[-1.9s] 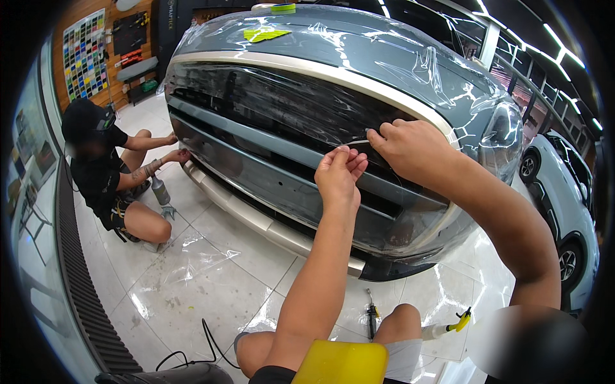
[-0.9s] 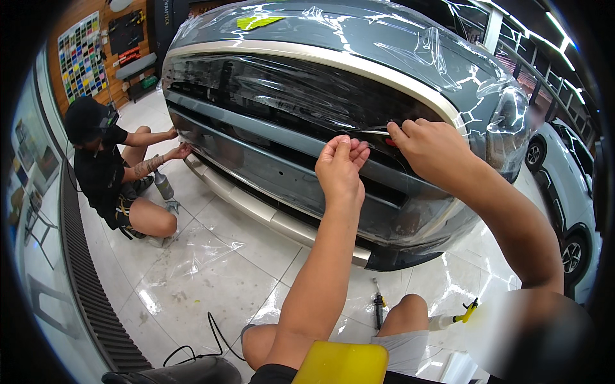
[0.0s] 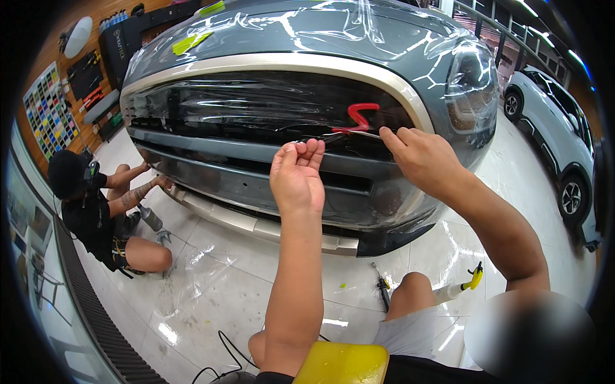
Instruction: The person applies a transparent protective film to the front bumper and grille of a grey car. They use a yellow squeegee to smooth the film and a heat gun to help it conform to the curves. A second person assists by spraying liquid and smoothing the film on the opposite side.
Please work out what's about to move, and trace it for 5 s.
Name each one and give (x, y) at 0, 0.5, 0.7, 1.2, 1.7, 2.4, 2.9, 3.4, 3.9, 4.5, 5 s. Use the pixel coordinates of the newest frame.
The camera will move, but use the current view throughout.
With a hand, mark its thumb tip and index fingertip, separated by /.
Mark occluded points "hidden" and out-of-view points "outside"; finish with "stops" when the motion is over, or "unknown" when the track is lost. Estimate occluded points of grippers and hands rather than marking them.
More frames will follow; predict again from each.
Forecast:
slim silver utility knife: (368, 135) (393, 149) (400, 156) (406, 179) (397, 201) (375, 217) (355, 225) (336, 224) (317, 257) (372, 282) (412, 297)
strip of clear film: (322, 137) (343, 147) (350, 152) (365, 174) (372, 196) (364, 217) (344, 233) (313, 239) hidden hidden hidden
left hand: (289, 144)/(295, 145) (286, 147)/(293, 149) (286, 150)/(291, 153) (290, 159)/(295, 161) (294, 178)/(301, 178) (293, 203)/(300, 203) (274, 231)/(278, 227) (242, 252)/(244, 249) (204, 235)/(205, 233) (364, 126)/(355, 120) (331, 129)/(333, 128)
right hand: (402, 154)/(387, 132) (413, 170)/(410, 155) (417, 176)/(415, 164) (411, 196)/(414, 187) (394, 212)/(398, 207) (368, 224)/(371, 224) (348, 230)/(349, 228) (328, 226)/(329, 225) (318, 261)/(318, 256) (411, 353)/(403, 344) (426, 304)/(417, 296)

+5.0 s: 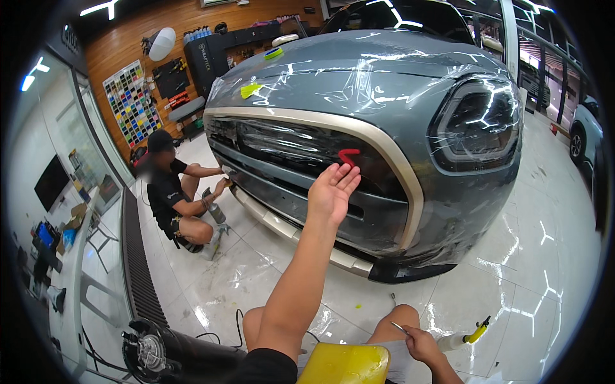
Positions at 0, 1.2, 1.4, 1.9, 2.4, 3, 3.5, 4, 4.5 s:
slim silver utility knife: (399, 327) (382, 272) (326, 184) (229, 126) (222, 125) (229, 134) stops
left hand: (335, 166)/(338, 165) (269, 148)/(272, 147) (262, 143)/(265, 143) (249, 136)/(250, 136) (239, 137)/(241, 136) stops
right hand: (409, 338)/(404, 328) (389, 292)/(389, 280) (335, 202)/(335, 190) (237, 125)/(242, 121) (237, 121)/(237, 119) (237, 130)/(236, 127) (240, 133)/(241, 130) (237, 130)/(237, 127) (235, 128)/(237, 125)

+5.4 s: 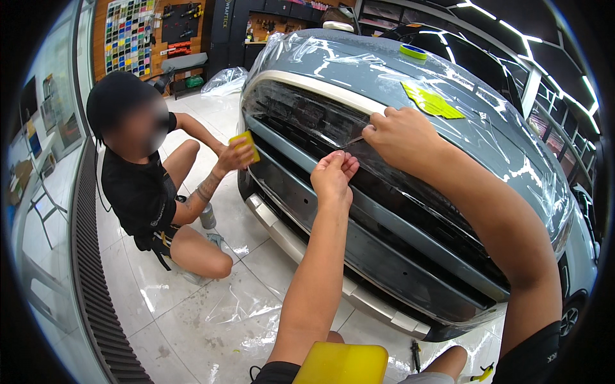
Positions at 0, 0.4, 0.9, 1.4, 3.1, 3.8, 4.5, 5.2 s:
slim silver utility knife: (355, 140) (368, 148) (393, 162) (415, 175) (494, 249) (509, 273) (502, 286) (521, 295)
strip of clear film: (344, 150) (341, 150) (350, 158) (355, 166) (387, 229) (403, 255) (398, 264) (436, 281)
left hand: (339, 151)/(341, 153) (337, 153)/(340, 154) (331, 160)/(333, 160) (321, 169)/(325, 170) (267, 223)/(277, 222) (246, 251)/(259, 247) (247, 261)/(257, 264) (375, 288)/(376, 275)
right hand: (381, 142)/(378, 135) (399, 162)/(398, 155) (420, 183)/(416, 170) (438, 200)/(433, 182) (505, 275)/(507, 258) (512, 295)/(518, 280) (502, 307)/(509, 296) (520, 312)/(527, 304)

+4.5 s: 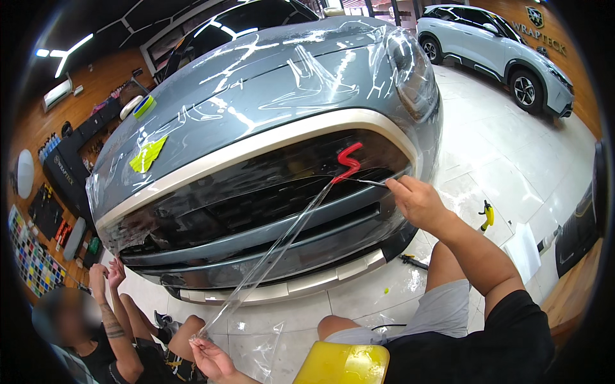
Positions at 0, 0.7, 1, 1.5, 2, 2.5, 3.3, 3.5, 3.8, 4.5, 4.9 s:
slim silver utility knife: (373, 182) (398, 173) (396, 150) (342, 154) (338, 162) (340, 160) (339, 159) (348, 153) (361, 149) (376, 148) (384, 149)
strip of clear film: (269, 256) (312, 237) (334, 185) (354, 198) (368, 218) (370, 231) (369, 231) (369, 232) (363, 231) (337, 176) (342, 180)
left hand: (189, 344)/(193, 341) (260, 294)/(250, 285) (338, 187)/(328, 182) (332, 170)/(334, 169) (328, 171)/(331, 175) (327, 170)/(329, 175) (325, 171)/(331, 175) (325, 173)/(330, 175) (326, 175)/(327, 176) (331, 183)/(330, 181) (337, 189)/(335, 187)
right hand: (399, 195)/(390, 182) (420, 184)/(416, 173) (428, 156)/(418, 144) (380, 147)/(367, 142) (377, 156)/(359, 146) (377, 157)/(365, 147) (377, 155)/(359, 145) (385, 150)/(367, 139) (395, 147)/(379, 136) (408, 151)/(395, 140) (413, 154)/(402, 142)

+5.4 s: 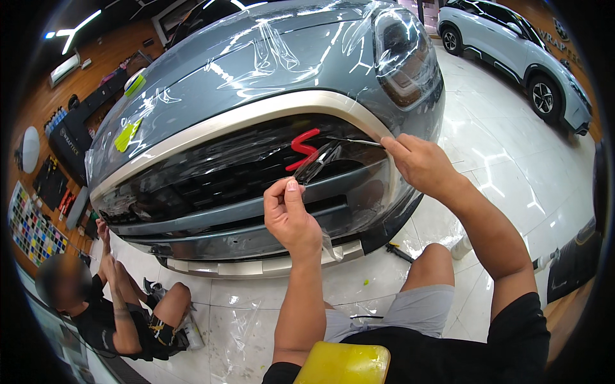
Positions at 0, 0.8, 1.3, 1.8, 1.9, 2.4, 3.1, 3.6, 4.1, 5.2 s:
slim silver utility knife: (366, 143) (377, 188) (376, 264) (312, 292) (313, 317) hidden hidden hidden hidden hidden
yellow squeegee: (344, 365) (344, 365) (344, 365) (344, 365) (344, 365) (344, 365) outside hidden hidden hidden
strip of clear film: (315, 167) (272, 244) hidden hidden hidden hidden hidden hidden hidden hidden
left hand: (290, 183)/(291, 180) (251, 236)/(253, 232) (211, 343)/(203, 345) (311, 296)/(320, 298) (298, 302)/(307, 300) unknown
right hand: (401, 158)/(389, 143) (387, 205)/(384, 195) (385, 274)/(379, 277) (320, 308)/(310, 285) (324, 320)/(310, 292) unknown

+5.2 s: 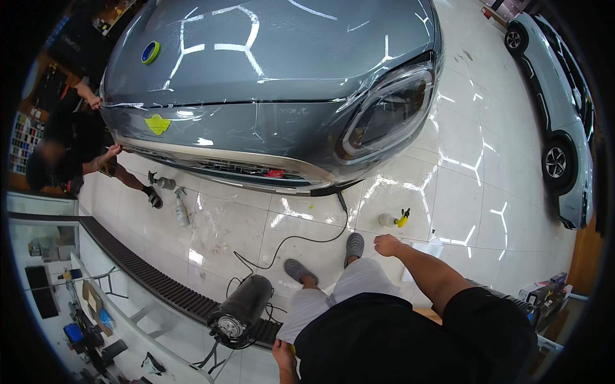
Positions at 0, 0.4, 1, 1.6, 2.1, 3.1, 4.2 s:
left hand: (290, 339)/(288, 332) (289, 329)/(291, 327) (309, 339)/(307, 337) (301, 207)/(296, 199) (303, 183)/(300, 177) (279, 177)/(279, 175) (269, 175)/(269, 173)
right hand: (376, 249)/(376, 247) (386, 255)/(385, 253) (371, 240)/(370, 236) (364, 222)/(365, 220) (349, 206)/(354, 199) (353, 207)/(357, 199) (347, 207)/(351, 195)

